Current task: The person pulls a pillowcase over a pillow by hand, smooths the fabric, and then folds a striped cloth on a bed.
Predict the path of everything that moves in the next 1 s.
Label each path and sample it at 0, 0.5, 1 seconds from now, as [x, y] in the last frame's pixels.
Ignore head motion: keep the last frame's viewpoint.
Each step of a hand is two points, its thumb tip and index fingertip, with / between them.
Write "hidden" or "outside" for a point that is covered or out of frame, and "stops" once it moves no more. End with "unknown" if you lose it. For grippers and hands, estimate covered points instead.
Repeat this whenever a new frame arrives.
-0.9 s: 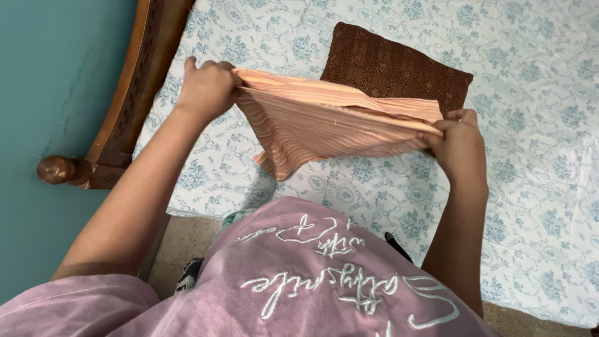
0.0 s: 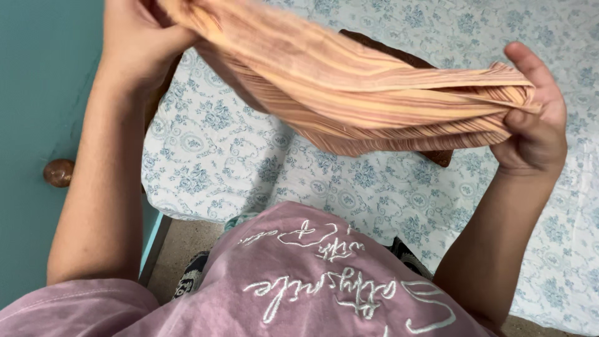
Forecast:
orange striped pillowcase: [346, 94] [323, 71] [302, 68]
left hand: [202, 16]/outside [238, 44]/outside [286, 121]/[280, 121]

